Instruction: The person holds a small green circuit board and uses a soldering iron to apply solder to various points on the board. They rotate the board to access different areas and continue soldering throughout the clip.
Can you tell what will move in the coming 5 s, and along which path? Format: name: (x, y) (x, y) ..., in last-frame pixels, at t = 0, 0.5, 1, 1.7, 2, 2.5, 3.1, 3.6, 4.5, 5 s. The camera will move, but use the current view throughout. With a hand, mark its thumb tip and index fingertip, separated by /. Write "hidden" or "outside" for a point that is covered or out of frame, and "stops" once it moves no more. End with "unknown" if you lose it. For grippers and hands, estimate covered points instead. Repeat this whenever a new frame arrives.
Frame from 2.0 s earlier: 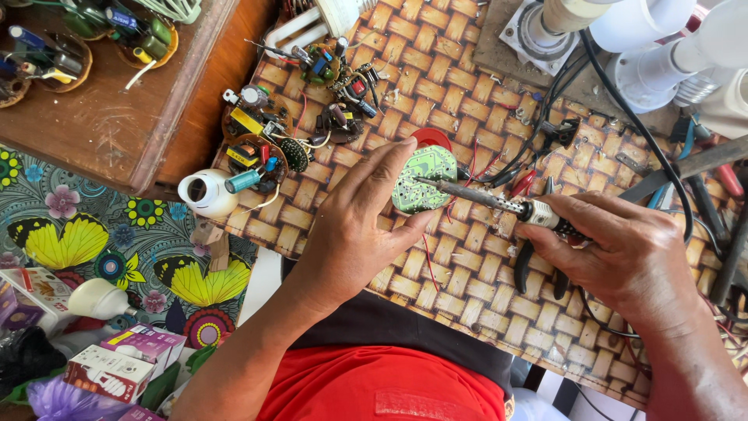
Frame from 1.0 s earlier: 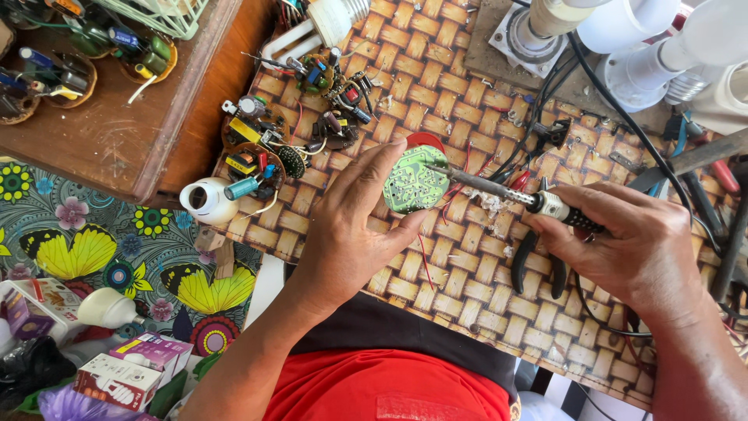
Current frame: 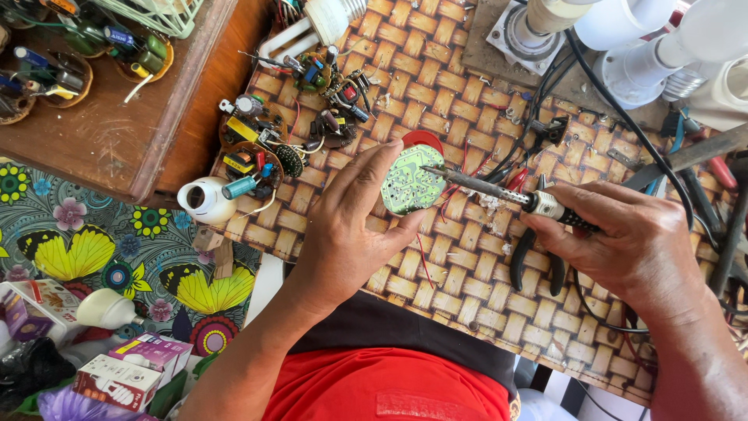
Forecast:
round green circuit board with red wires: (413, 180) (411, 178) (405, 177) (402, 179) (402, 178) (409, 175) (382, 192) (462, 199) (513, 207) (506, 208)
soldering iron: (529, 201) (525, 203) (518, 205) (514, 206) (514, 207) (544, 192) (561, 182) (596, 195) (579, 214) (577, 199)
left hand: (425, 207)/(396, 145) (425, 204)/(392, 147) (419, 198)/(386, 149) (420, 202)/(379, 154) (419, 202)/(380, 155) (420, 203)/(383, 147) (397, 239)/(365, 155) (452, 229)/(466, 176) (509, 241)/(499, 163) (513, 263)/(487, 165)
right hand: (533, 224)/(553, 198) (528, 226)/(551, 201) (521, 227)/(543, 205) (517, 231)/(538, 207) (517, 232)/(538, 209) (543, 217)/(559, 189) (539, 204)/(564, 172) (550, 209)/(555, 198) (546, 250)/(549, 227) (546, 235)/(545, 214)

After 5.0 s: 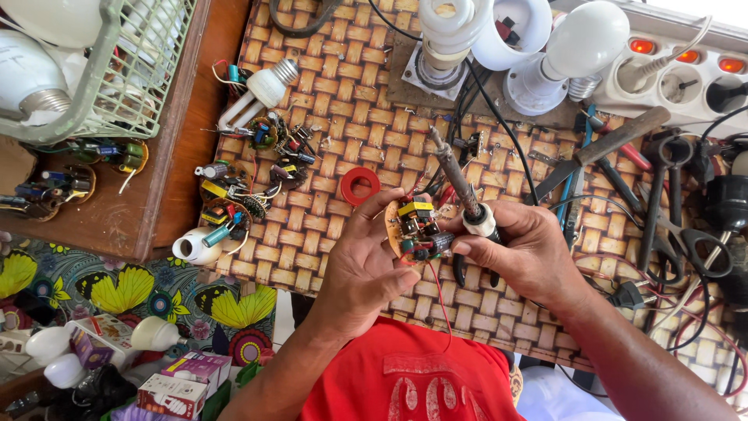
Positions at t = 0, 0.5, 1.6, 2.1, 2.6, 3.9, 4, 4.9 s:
round green circuit board with red wires: (415, 228) (415, 231) (421, 245) (423, 247) (427, 248) (425, 229) (424, 230) (425, 237)
soldering iron: (473, 212) (470, 209) (471, 201) (470, 200) (470, 199) (484, 201) stops
left hand: (414, 275)/(399, 194) (395, 250)/(402, 189) (388, 244)/(414, 212) (393, 244)/(421, 211) (398, 246)/(427, 209) (396, 250)/(407, 213) (397, 250)/(408, 211) (398, 248)/(401, 209)
right hand: (450, 245)/(453, 226) (449, 242)/(447, 223) (450, 235)/(443, 222) (452, 238)/(446, 223) (453, 235)/(449, 221) (462, 238)/(464, 234) (461, 238)/(464, 236) (468, 232)/(465, 234)

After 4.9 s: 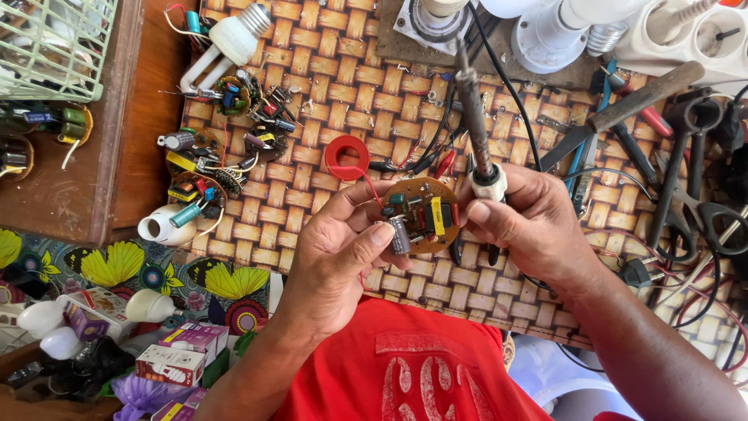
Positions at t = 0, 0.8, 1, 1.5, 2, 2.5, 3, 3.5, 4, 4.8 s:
round green circuit board with red wires: (420, 216) (419, 224) (419, 224) (416, 224) (418, 216) (421, 217) (420, 208) (420, 197) (413, 194) (413, 202)
left hand: (388, 231)/(392, 185) (382, 219)/(400, 185) (382, 219)/(400, 183) (381, 220)/(402, 183) (397, 237)/(402, 183) (405, 249)/(410, 200) (402, 229)/(402, 182) (395, 222)/(395, 178) (389, 223)/(384, 183) (390, 235)/(386, 176)
right hand: (468, 211)/(464, 212) (462, 209)/(460, 208) (457, 213)/(457, 214) (456, 211)/(453, 214) (457, 205)/(453, 198) (458, 207)/(468, 214) (458, 218)/(462, 215) (453, 223)/(453, 207) (454, 217)/(447, 194) (453, 219)/(445, 195)

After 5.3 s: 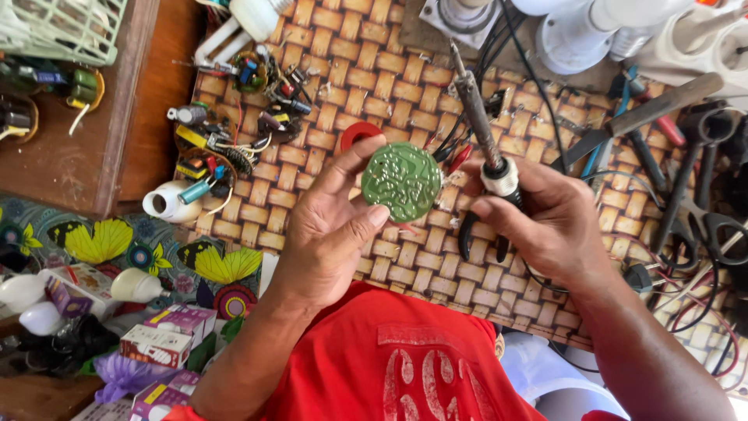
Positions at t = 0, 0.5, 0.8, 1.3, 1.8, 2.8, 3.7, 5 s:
round green circuit board with red wires: (401, 181) (367, 168) (404, 184) (436, 194) stops
left hand: (387, 214)/(380, 146) (356, 204)/(340, 132) (398, 225)/(379, 151) (417, 219)/(414, 160) (413, 209)/(415, 173) (415, 201)/(421, 179) (418, 209)/(411, 156) (415, 210)/(413, 173)
right hand: (474, 208)/(468, 172) (487, 188)/(492, 152) (470, 206)/(470, 169) (481, 200)/(478, 165) (479, 196)/(470, 166) (483, 189)/(467, 169) (484, 195)/(470, 159) (481, 197)/(472, 161)

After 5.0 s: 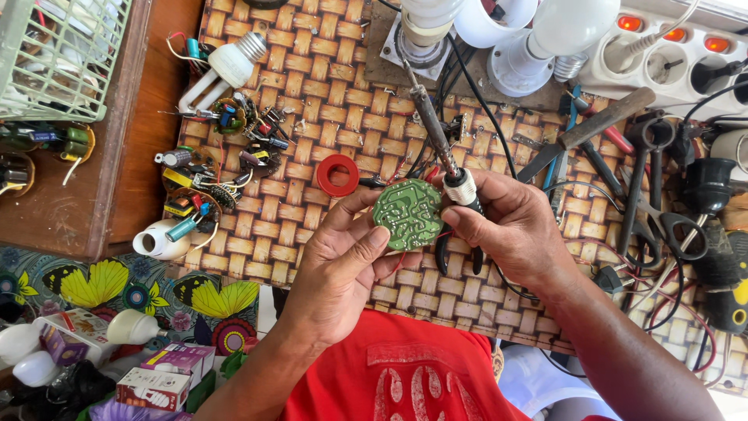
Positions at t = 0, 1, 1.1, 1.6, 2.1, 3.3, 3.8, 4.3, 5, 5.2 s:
round green circuit board with red wires: (408, 215) (411, 216) (411, 215) (415, 216) (429, 206) (400, 206) (403, 208) (400, 210) (403, 216) (404, 222)
soldering iron: (455, 177) (454, 183) (454, 181) (459, 196) (482, 170) (431, 226) (452, 200) (453, 198) (459, 195) (459, 197)
left hand: (383, 233)/(380, 199) (395, 242)/(385, 203) (395, 243)/(385, 202) (379, 221)/(406, 214) (389, 230)/(422, 228) (380, 221)/(387, 206) (388, 234)/(383, 206) (390, 238)/(386, 197) (381, 234)/(382, 204) (383, 241)/(383, 209)
right hand: (446, 216)/(436, 183) (453, 218)/(435, 190) (453, 219)/(437, 189) (447, 225)/(442, 205) (467, 204)/(465, 206) (429, 236)/(432, 212) (438, 227)/(443, 210) stops

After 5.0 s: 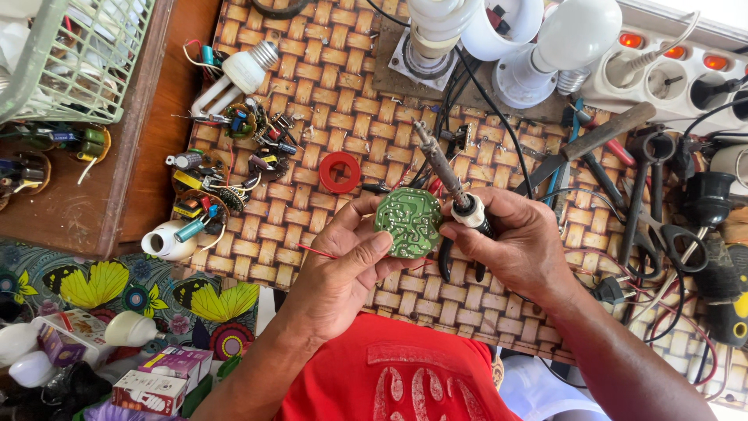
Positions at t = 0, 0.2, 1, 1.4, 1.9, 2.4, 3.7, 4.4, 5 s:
round green circuit board with red wires: (408, 222) (408, 227) (406, 230) (403, 231) (403, 231) (386, 213) (319, 190) (302, 196) (302, 198)
soldering iron: (463, 202) (463, 204) (461, 205) (457, 207) (457, 208) (461, 198) (453, 206) (446, 213) (444, 215)
left hand: (386, 239)/(388, 210) (389, 246)/(388, 214) (389, 254)/(386, 220) (381, 248)/(382, 220) (381, 248)/(382, 222) (363, 236)/(360, 207) (296, 222)/(288, 188) (274, 220)/(277, 185) (274, 221)/(280, 188)
right hand: (443, 231)/(447, 214) (444, 233)/(448, 214) (443, 236)/(446, 214) (441, 237)/(443, 216) (443, 237)/(445, 216) (447, 229)/(444, 204) (456, 224)/(458, 190) (448, 227)/(451, 199) (446, 229)/(449, 200)

